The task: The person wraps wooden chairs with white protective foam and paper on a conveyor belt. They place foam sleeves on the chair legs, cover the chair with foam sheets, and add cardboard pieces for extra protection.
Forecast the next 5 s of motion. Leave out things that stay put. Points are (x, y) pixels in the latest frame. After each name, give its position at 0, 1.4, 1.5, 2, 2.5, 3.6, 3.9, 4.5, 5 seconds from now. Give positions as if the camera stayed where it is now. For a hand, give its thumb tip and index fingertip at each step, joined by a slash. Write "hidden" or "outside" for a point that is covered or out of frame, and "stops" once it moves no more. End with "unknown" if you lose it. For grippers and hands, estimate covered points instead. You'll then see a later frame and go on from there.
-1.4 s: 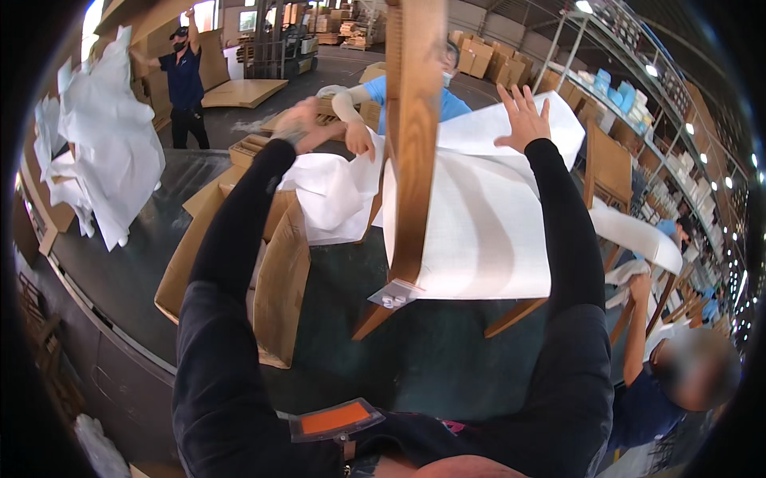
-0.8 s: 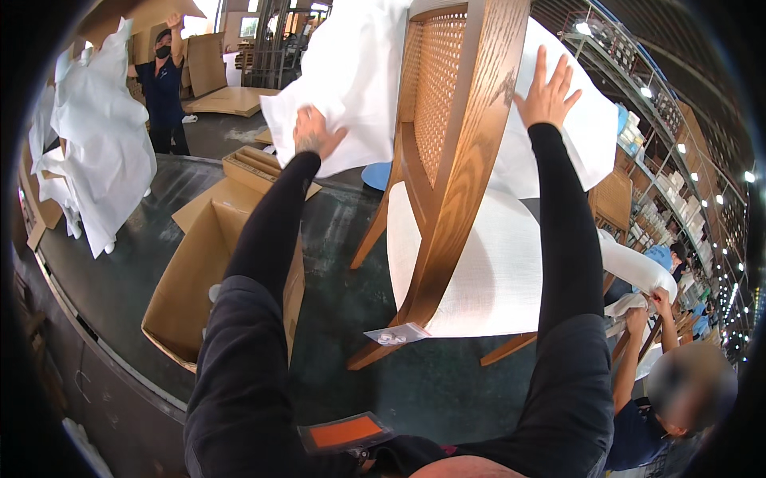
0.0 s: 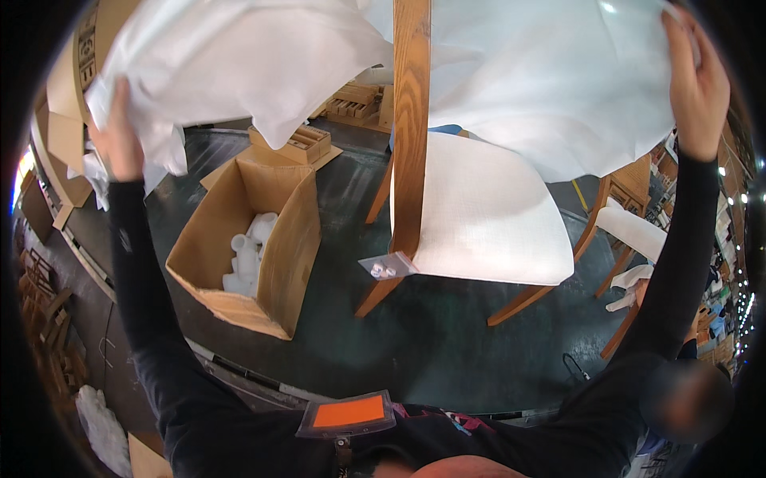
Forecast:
wooden chair with white seat and cane back: (455, 203) (455, 203) (455, 203) (455, 203) (455, 203) (455, 203) (455, 203) (455, 203) (502, 222)
white foam chair cover with leg flaps: (377, 66) (449, 176) (446, 165) (365, 214) (365, 214) (365, 214) (365, 214) (365, 214) (377, 229)
white foam leg sleeve: hidden hidden hidden hidden hidden (235, 227) (290, 250) (386, 341) (354, 341)
white foam leg sleeve: hidden hidden hidden hidden hidden (226, 239) (231, 297) (305, 314) (419, 295)
left hand: (123, 88)/(119, 81) (347, 378)/(342, 375) (333, 394)/(329, 387) (376, 234)/(342, 196) (406, 379)/(426, 349) (243, 231)/(234, 230) (262, 276)/(269, 259) (310, 317)/(312, 299) (362, 187)/(346, 171)
right hand: (669, 58)/(667, 33) (578, 316)/(580, 314) (552, 324)/(553, 326) (521, 287)/(561, 270) (428, 368)/(429, 362) (365, 400)/(368, 389) (340, 334)/(367, 279) (380, 359)/(392, 335) (353, 366)/(357, 335)

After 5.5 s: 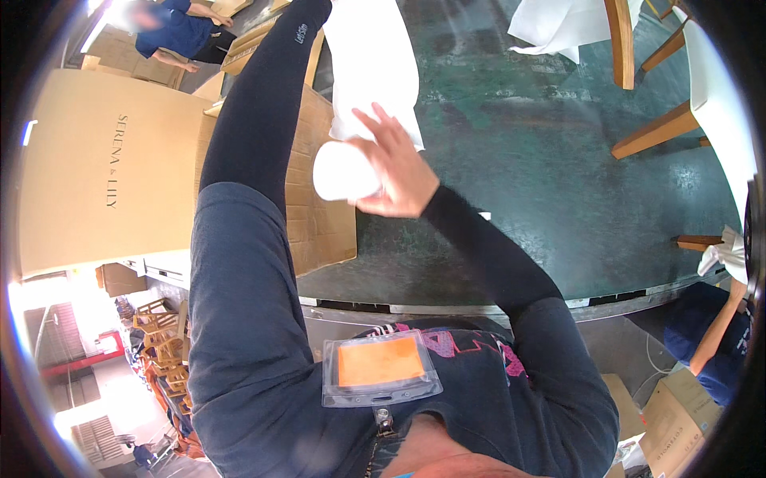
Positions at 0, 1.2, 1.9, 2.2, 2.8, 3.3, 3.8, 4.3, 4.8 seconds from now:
wooden chair with white seat and cane back: (621, 42) (633, 55) outside outside outside outside outside outside outside
white foam chair cover with leg flaps: (373, 66) (355, 47) outside outside hidden hidden hidden hidden hidden
white foam leg sleeve: (347, 171) (367, 109) (349, 128) (349, 128) (349, 128) (349, 128) (349, 128) (349, 128) hidden
white foam leg sleeve: (485, 216) (485, 216) (401, 241) (470, 203) hidden hidden hidden hidden hidden
left hand: outside outside outside (325, 1)/outside (324, 15)/(284, 3) (327, 26)/(291, 19) (325, 25)/(289, 19) (324, 26)/(272, 24) unknown
right hand: (362, 190)/(355, 136) (369, 103)/(373, 101) (410, 241)/(395, 228) (441, 215)/(463, 183) unknown

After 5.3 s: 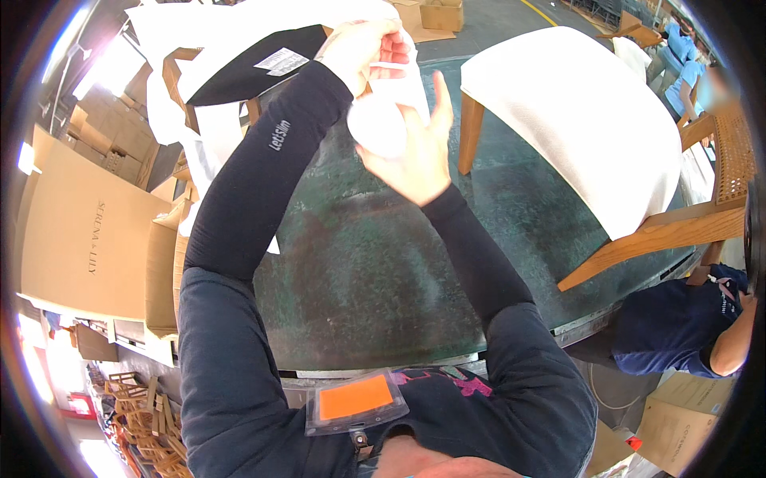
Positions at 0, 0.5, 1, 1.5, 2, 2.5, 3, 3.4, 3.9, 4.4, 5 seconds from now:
wooden chair with white seat and cane back: (269, 60) (231, 66) (254, 74) (258, 69) (252, 78) (232, 84) (233, 89) (232, 90) (262, 69) (253, 67) (236, 89)
white foam chair cover with leg flaps: (287, 14) (394, 74) (348, 80) (372, 73) (384, 117) (378, 113) (364, 133) (363, 110) (372, 70) (347, 56) (235, 49)
white foam leg sleeve: (378, 127) (381, 176) (361, 182) (357, 191) (400, 201) (387, 193) (408, 242) (387, 199) (382, 175) (375, 171) (391, 191)
left hand: (394, 20)/(396, 33) outside (250, 28)/(242, 34) (353, 128)/(374, 97) (352, 99)/(363, 87) (350, 104)/(368, 84) (341, 129)/(361, 100) (350, 100)/(355, 96) (357, 104)/(353, 100) (360, 110)/(361, 98) (386, 149)/(383, 144)
right hand: (364, 150)/(394, 101) (381, 197)/(379, 169) (364, 199)/(376, 168) (362, 204)/(372, 174) (379, 198)/(402, 184) (369, 196)/(392, 177) (390, 254)/(409, 230) (372, 206)/(396, 191) (358, 177)/(379, 168) (406, 159)/(365, 159) (448, 230)/(445, 229)

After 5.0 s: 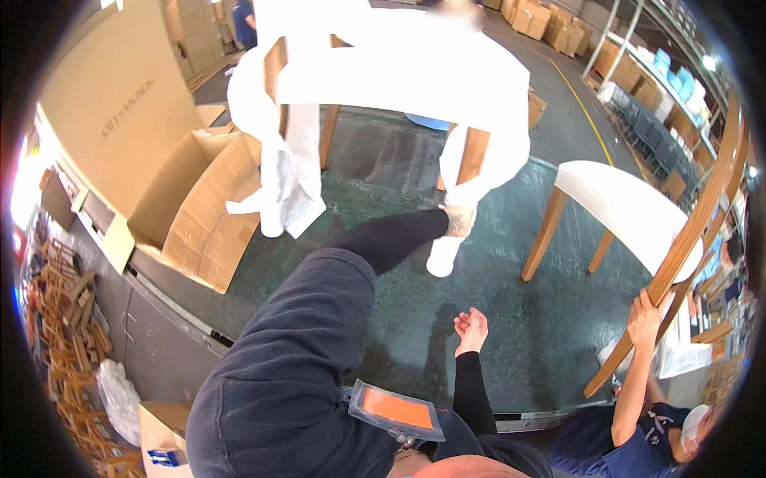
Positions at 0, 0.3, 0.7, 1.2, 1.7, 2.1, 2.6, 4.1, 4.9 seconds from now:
wooden chair with white seat and cane back: (365, 84) (360, 119) (349, 153) (348, 159) (229, 233) stops
white foam chair cover with leg flaps: (395, 54) (363, 92) (346, 120) (352, 126) (192, 248) stops
white foam leg sleeve: (443, 256) (429, 279) (413, 292) (413, 292) (413, 292) (413, 292) hidden hidden hidden
large rectangular white foam sheet: hidden hidden hidden hidden (217, 181) (190, 202) (182, 170) (239, 150) (228, 133)
left hand: (463, 223)/(463, 217) (428, 281)/(433, 275) (238, 57)/(205, 60) (229, 60)/(219, 59) (141, 175)/(130, 162) (99, 220)/(89, 199) (116, 197)/(102, 173) (123, 147)/(118, 129) (125, 143)/(119, 128)
right hand: (476, 311)/(472, 308) (449, 326)/(447, 323) (377, 362)/(383, 354) (340, 337)/(340, 319) (407, 226)/(438, 179) (386, 267)/(424, 219) (321, 238)/(331, 228) (353, 123)/(396, 94) (381, 160)/(424, 131)

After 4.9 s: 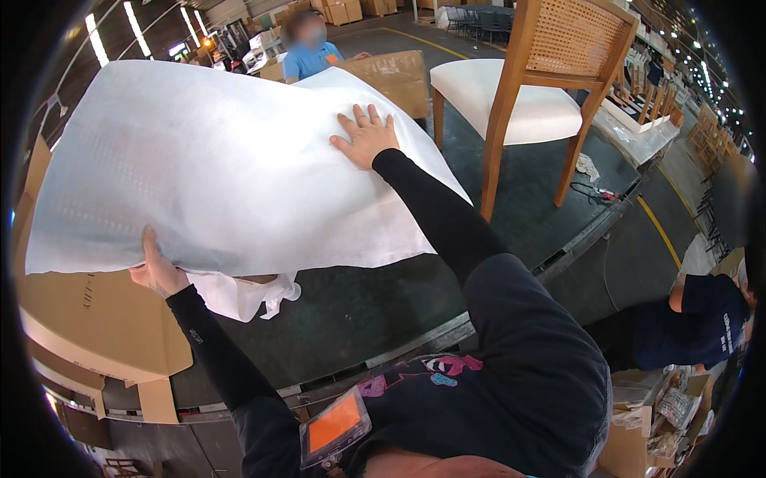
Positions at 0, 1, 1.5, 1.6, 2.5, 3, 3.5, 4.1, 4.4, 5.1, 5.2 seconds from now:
large rectangular white foam sheet: (233, 173) (273, 182) (263, 178) (254, 172) (218, 196) (222, 190) (226, 185) (254, 177) (252, 180) (238, 183) (238, 183)
left hand: (148, 228)/(131, 228) (149, 229)/(138, 229) (148, 232)/(136, 232) (149, 229)/(138, 231) (146, 232)/(130, 236) (143, 236)/(128, 236) (142, 239)/(130, 238) stops

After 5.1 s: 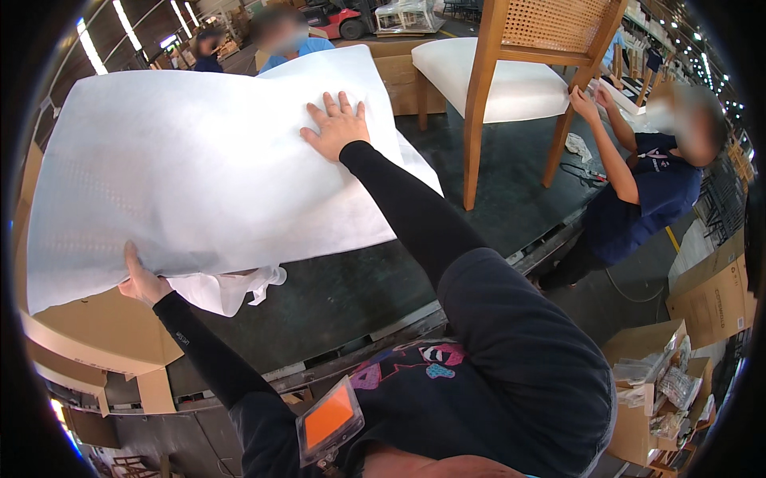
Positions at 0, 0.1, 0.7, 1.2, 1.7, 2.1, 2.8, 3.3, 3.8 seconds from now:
large rectangular white foam sheet: (221, 173) (221, 173) (205, 176) (213, 178) (213, 181) (222, 199) (230, 180) (212, 168) (196, 183)
left hand: (131, 241)/(118, 243) (129, 241)/(117, 243) (128, 243)/(115, 244) (126, 255)/(125, 256) (120, 259)/(124, 265) (120, 253)/(113, 255) (125, 206)/(116, 209) (121, 206)/(114, 214) (116, 228)/(106, 233)

